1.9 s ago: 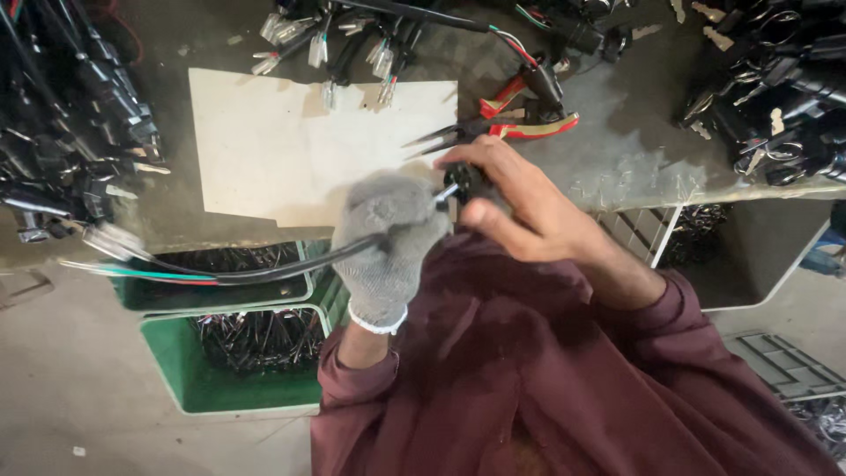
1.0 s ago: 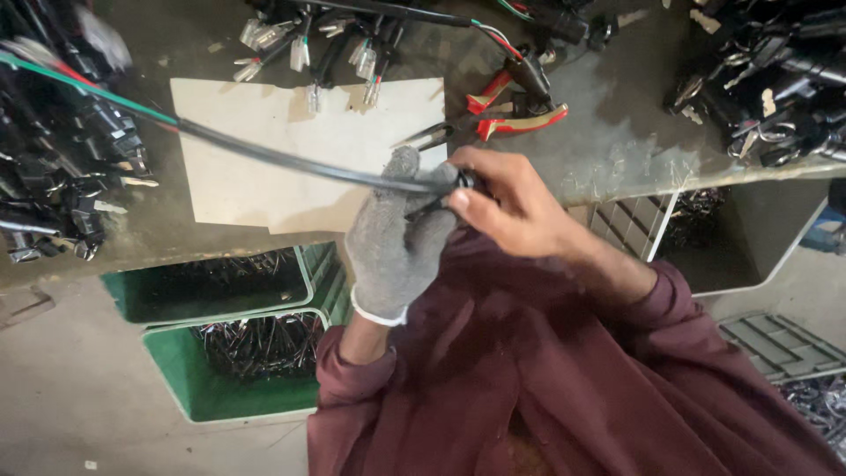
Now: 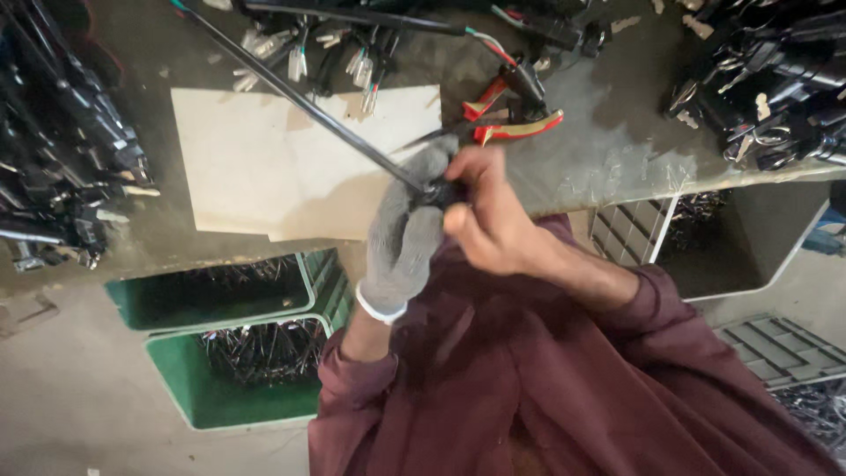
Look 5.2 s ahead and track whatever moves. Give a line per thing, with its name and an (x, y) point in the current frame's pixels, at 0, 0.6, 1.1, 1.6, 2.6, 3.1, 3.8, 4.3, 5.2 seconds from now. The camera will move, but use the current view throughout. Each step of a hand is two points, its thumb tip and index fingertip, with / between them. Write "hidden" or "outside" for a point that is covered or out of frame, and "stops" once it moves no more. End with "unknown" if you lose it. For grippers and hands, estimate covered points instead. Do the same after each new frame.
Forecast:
red and yellow needle-nose pliers: (465, 128) (542, 120) (453, 203) (455, 207) (466, 227) (443, 167) (448, 146) stops
black ignition switch with cable: (420, 189) (418, 218) (415, 239) (414, 234) (443, 258) (310, 212) hidden hidden hidden
black ignition switch with cable: (521, 77) (521, 77) (521, 77) (521, 77) (521, 77) (521, 77) (646, 84) (411, 229) (420, 212)
left hand: (422, 214)/(427, 187) (408, 241)/(419, 211) (416, 258)/(389, 172) (441, 239)/(381, 187) (463, 297)/(445, 211) (338, 210)/(310, 180) (489, 205)/(498, 164) (372, 215)/(388, 201) (453, 217)/(457, 199)
right hand: (431, 231)/(446, 167) (470, 175)/(475, 142) (457, 197)/(458, 176) (456, 221)/(460, 183) (442, 229)/(449, 198) (425, 209)/(447, 131) (654, 138)/(582, 150) (444, 247)/(444, 224) (794, 95)/outside

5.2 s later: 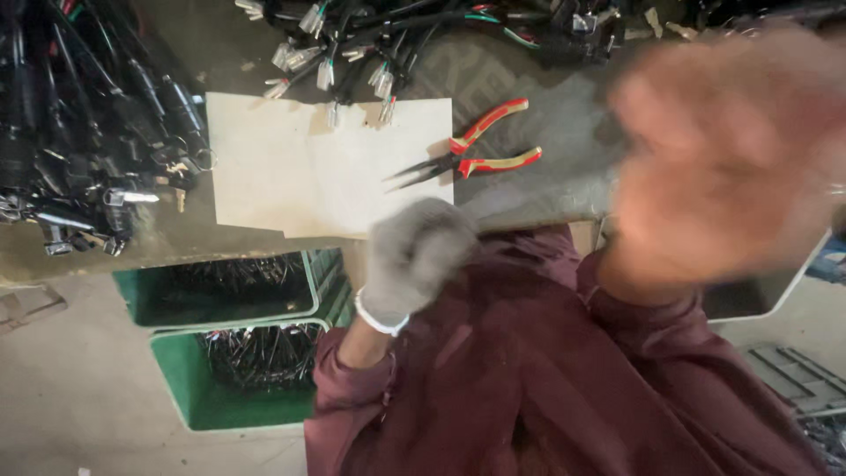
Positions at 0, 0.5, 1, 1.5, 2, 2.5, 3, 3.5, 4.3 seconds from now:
red and yellow needle-nose pliers: (459, 159) (459, 159) (459, 159) (459, 159) (459, 159) (459, 159) (475, 146) (468, 210) (475, 214)
black ignition switch with cable: (434, 219) (438, 211) (420, 247) (437, 232) (436, 215) (437, 195) (406, 194) (426, 240) (432, 222)
left hand: (465, 223)/(469, 206) (448, 217)/(431, 202) (456, 243)/(430, 232) (456, 237)/(439, 209) (460, 244)/(470, 204) (446, 211)/(453, 184) (401, 217)/(400, 208) (407, 242)/(409, 173) (438, 231)/(399, 197)
right hand: (776, 117)/(774, 17) (453, 222)/(463, 182) (461, 238)/(451, 196) (463, 241)/(455, 204) (470, 222)/(448, 214) (453, 206)/(463, 174) (471, 179)/(496, 125) (448, 207)/(463, 181) (481, 225)/(490, 197)

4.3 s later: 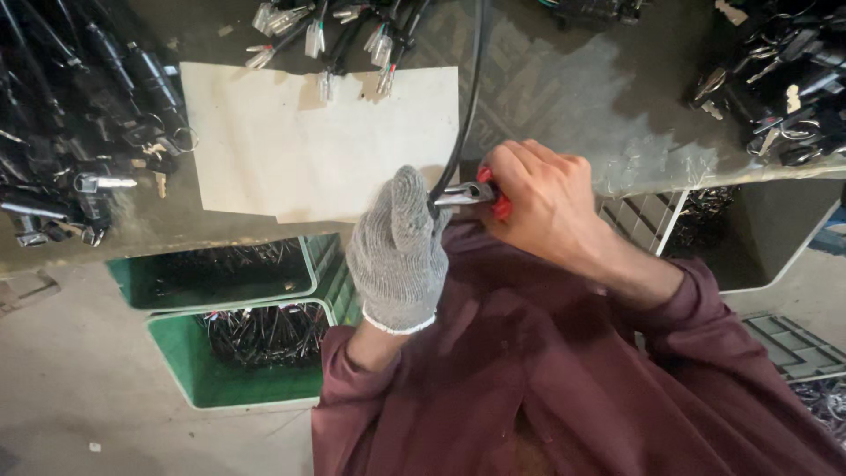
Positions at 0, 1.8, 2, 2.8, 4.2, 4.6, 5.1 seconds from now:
red and yellow needle-nose pliers: (481, 193) (499, 112) stops
black ignition switch with cable: hidden hidden hidden (435, 231) (415, 165) (429, 177) (444, 168)
left hand: (441, 211)/(399, 176) (445, 187)/(425, 139) (484, 167)/(433, 91) (430, 190)/(439, 163) (415, 177)/(420, 151) (445, 196)/(420, 161) (447, 189)/(438, 155)

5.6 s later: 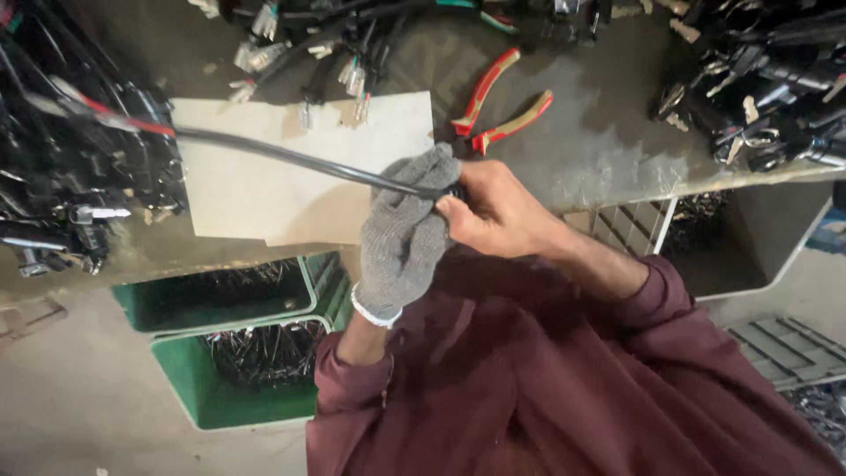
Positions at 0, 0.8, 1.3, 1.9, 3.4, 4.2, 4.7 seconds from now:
red and yellow needle-nose pliers: (473, 135) (466, 138) (469, 188) (452, 200) (473, 228) (481, 214) (484, 188)
black ignition switch with cable: (430, 193) (359, 184) (424, 228) (407, 232) (461, 262) (443, 232) (440, 241)
left hand: (442, 219)/(447, 172) (375, 196)/(383, 161) (411, 232)/(406, 178) (442, 243)/(381, 176) (475, 280)/(458, 212) (465, 239)/(416, 184) (467, 252)/(421, 184)
right hand: (456, 206)/(438, 199) (444, 212)/(445, 121) (459, 206)/(443, 163) (450, 212)/(451, 169) (438, 219)/(465, 194) (467, 215)/(498, 198) (469, 181)/(492, 158)

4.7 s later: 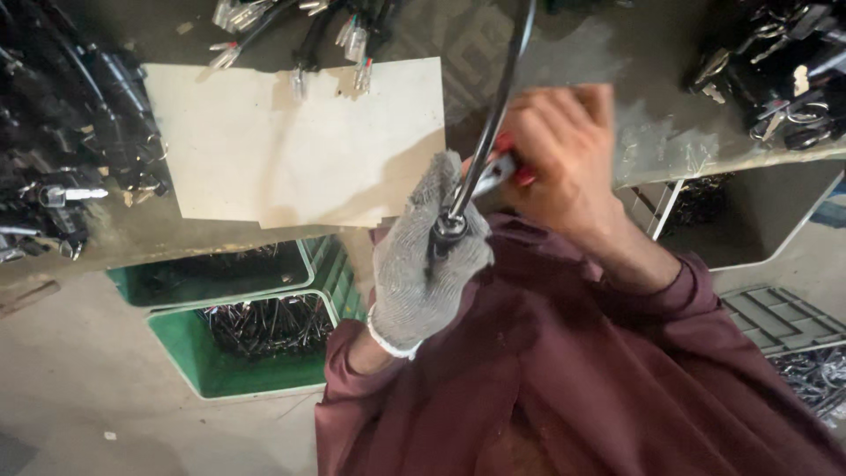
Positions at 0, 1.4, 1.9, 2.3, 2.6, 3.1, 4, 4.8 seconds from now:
red and yellow needle-nose pliers: (502, 168) (502, 205) (486, 96) stops
black ignition switch with cable: (451, 225) (491, 240) (59, 198) hidden hidden hidden hidden hidden
black ignition switch with cable: hidden hidden hidden hidden (332, 63) (488, 61) (532, 231) (429, 183)
left hand: (480, 237)/(431, 161) (450, 251)/(504, 188) (113, 202)/outside (423, 154)/(415, 110) (341, 137)/(360, 97) (462, 253)/(475, 228) (576, 276)/(572, 277) (437, 191)/(422, 162)
right hand: (481, 157)/(508, 132) (481, 179)/(483, 156) unknown

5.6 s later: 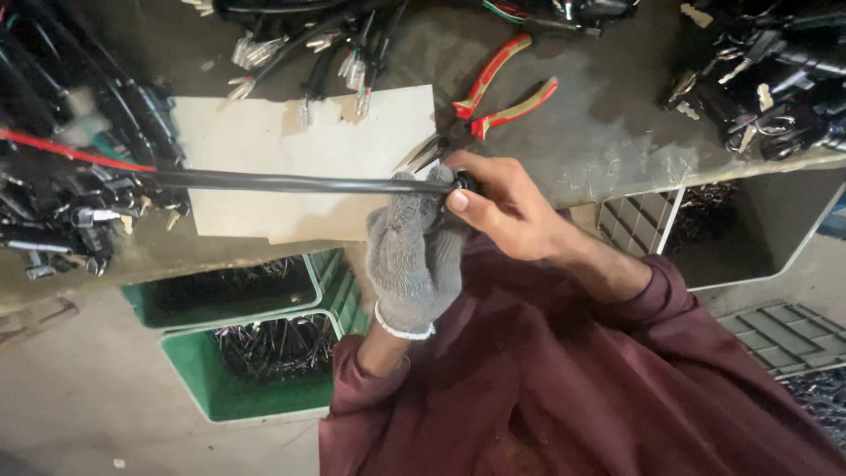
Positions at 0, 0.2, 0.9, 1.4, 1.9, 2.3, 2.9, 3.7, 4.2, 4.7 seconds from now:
red and yellow needle-nose pliers: (472, 122) (472, 122) (472, 122) (463, 127) (455, 203) (460, 199) (468, 210) (470, 214) (455, 190) (462, 117)
black ignition switch with cable: (430, 188) (433, 201) (416, 204) (389, 183) (417, 244) (418, 246) (423, 229) (440, 249) (423, 201) hidden
left hand: (451, 225)/(430, 183) (447, 214)/(437, 186) (435, 224)/(442, 220) (392, 200)/(395, 175) (397, 238)/(394, 180) (425, 251)/(384, 180) (432, 229)/(381, 200) (456, 278)/(435, 203) (425, 214)/(381, 158) (399, 180)/(349, 123)
right hand: (456, 199)/(441, 187) (458, 213)/(449, 216) (446, 229)/(433, 220) (469, 160)/(477, 87) (452, 196)/(451, 172) (454, 200)/(458, 170) (484, 213)/(482, 189) (446, 214)/(438, 184) (453, 193)/(464, 164) outside

